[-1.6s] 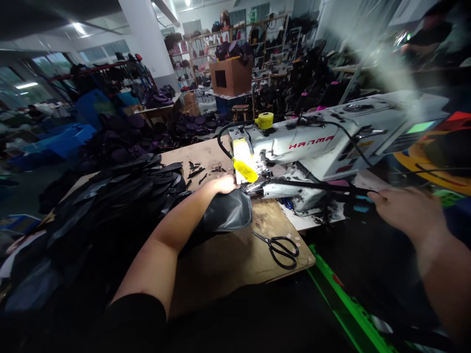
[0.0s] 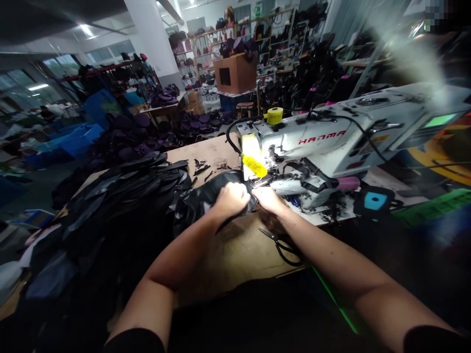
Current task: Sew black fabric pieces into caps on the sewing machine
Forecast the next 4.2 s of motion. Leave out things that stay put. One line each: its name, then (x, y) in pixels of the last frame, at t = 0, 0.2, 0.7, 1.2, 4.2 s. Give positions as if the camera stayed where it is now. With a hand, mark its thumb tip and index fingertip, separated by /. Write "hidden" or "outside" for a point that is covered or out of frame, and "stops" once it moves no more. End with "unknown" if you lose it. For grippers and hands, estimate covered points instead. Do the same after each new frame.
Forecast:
black fabric cap piece: (206, 201) (222, 198) (214, 208) (213, 218) (231, 256)
black-handled scissors: (283, 247) (283, 247) (275, 238) (261, 215) (260, 241)
left hand: (245, 193)/(242, 195) (216, 178)/(211, 176) (194, 185)/(192, 189) (197, 197)/(187, 206) (202, 247)/(208, 246)
right hand: (252, 191)/(259, 199) (254, 191)/(257, 201) (279, 239)/(274, 236) (255, 215)/(254, 211) (259, 236)/(255, 231)

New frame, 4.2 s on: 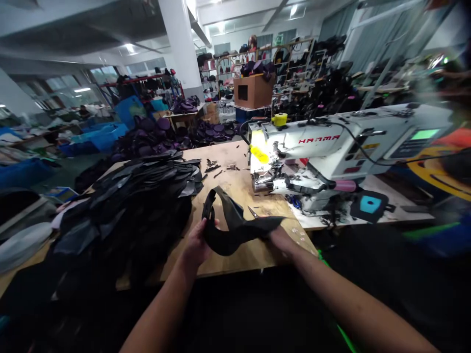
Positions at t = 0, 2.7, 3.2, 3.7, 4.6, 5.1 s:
black fabric cap piece: (232, 230) (232, 228) (227, 221) (246, 237) (245, 230) (245, 226)
left hand: (209, 216)/(214, 217) (241, 182)/(242, 188) (231, 186)/(234, 187) (236, 198)/(237, 200) (242, 192)/(242, 196) (250, 186)/(252, 188)
right hand: (258, 219)/(255, 216) (268, 212)/(263, 201) (239, 197)/(240, 190) unknown

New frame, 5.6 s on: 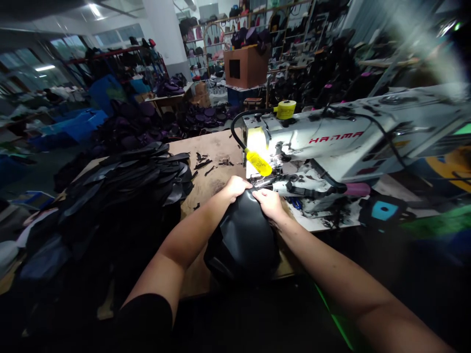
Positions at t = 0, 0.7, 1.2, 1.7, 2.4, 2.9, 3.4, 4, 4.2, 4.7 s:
black fabric cap piece: (243, 238) (243, 237) (234, 223) (230, 224) (242, 230) (237, 221) (242, 222) (239, 214) (236, 211) (235, 206)
black binding tape: (313, 191) (313, 191) (313, 191) (313, 191) (313, 191) (313, 191) (313, 191) (313, 191) (307, 185) (319, 183)
right hand: (253, 192)/(259, 200) (254, 192)/(258, 199) (257, 193)/(259, 199) (260, 214)/(260, 221) (269, 218)/(270, 224) (260, 201)/(254, 200) (266, 207)/(264, 210) (256, 196)/(256, 201) (271, 190)/(270, 189) (291, 181)/(287, 178)

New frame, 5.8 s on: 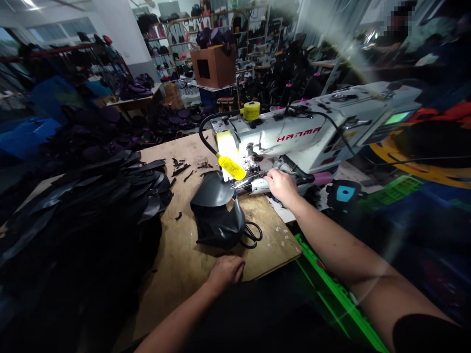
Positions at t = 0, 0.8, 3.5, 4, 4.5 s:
black fabric cap piece: (218, 211) (218, 211) (220, 213) (224, 227) (226, 232)
left hand: (241, 265)/(242, 266) (241, 265)/(243, 265) (227, 203)/(225, 206) (225, 224)/(217, 231) (252, 293)/(250, 301)
right hand: (266, 178)/(267, 180) (263, 174)/(266, 176) (242, 217)/(232, 219) (235, 223)/(233, 229) (239, 205)/(243, 213)

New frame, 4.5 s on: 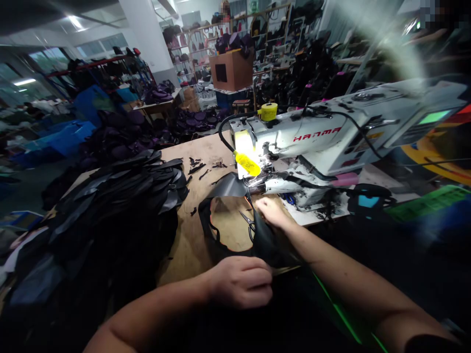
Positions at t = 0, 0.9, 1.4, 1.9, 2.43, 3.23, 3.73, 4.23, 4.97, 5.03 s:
black fabric cap piece: (239, 227) (237, 224) (244, 215) (236, 212) (237, 206) (220, 196) (224, 194) (220, 194) stops
left hand: (262, 284)/(261, 291) (237, 196)/(240, 196) (249, 195)/(247, 196) (247, 194)/(246, 195) (232, 199)/(231, 200) (252, 200)/(252, 202) (249, 210)/(248, 212) (251, 198)/(246, 197) (243, 193)/(244, 193) (244, 194)/(245, 193)

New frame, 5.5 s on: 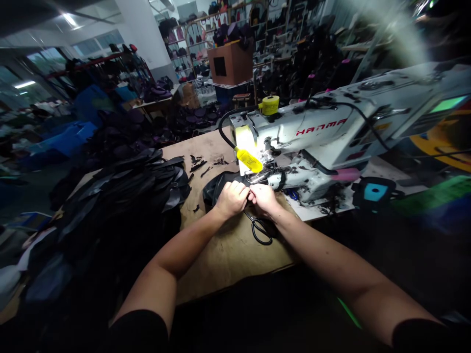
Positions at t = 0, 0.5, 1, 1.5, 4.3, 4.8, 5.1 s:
black fabric cap piece: (219, 189) (223, 190) (215, 193) (207, 186) (216, 195) hidden hidden
black-handled scissors: (260, 227) (254, 224) (254, 215) (262, 228) (264, 233) hidden hidden
black binding tape: (271, 173) hidden hidden hidden outside outside outside
left hand: (249, 194)/(247, 191) (235, 179)/(235, 180) (200, 188)/(202, 190) (230, 190)/(233, 184) unknown
right hand: (249, 185)/(250, 196) (257, 223)/(255, 221) (248, 213)/(248, 207) (262, 232)/(260, 221) outside unknown

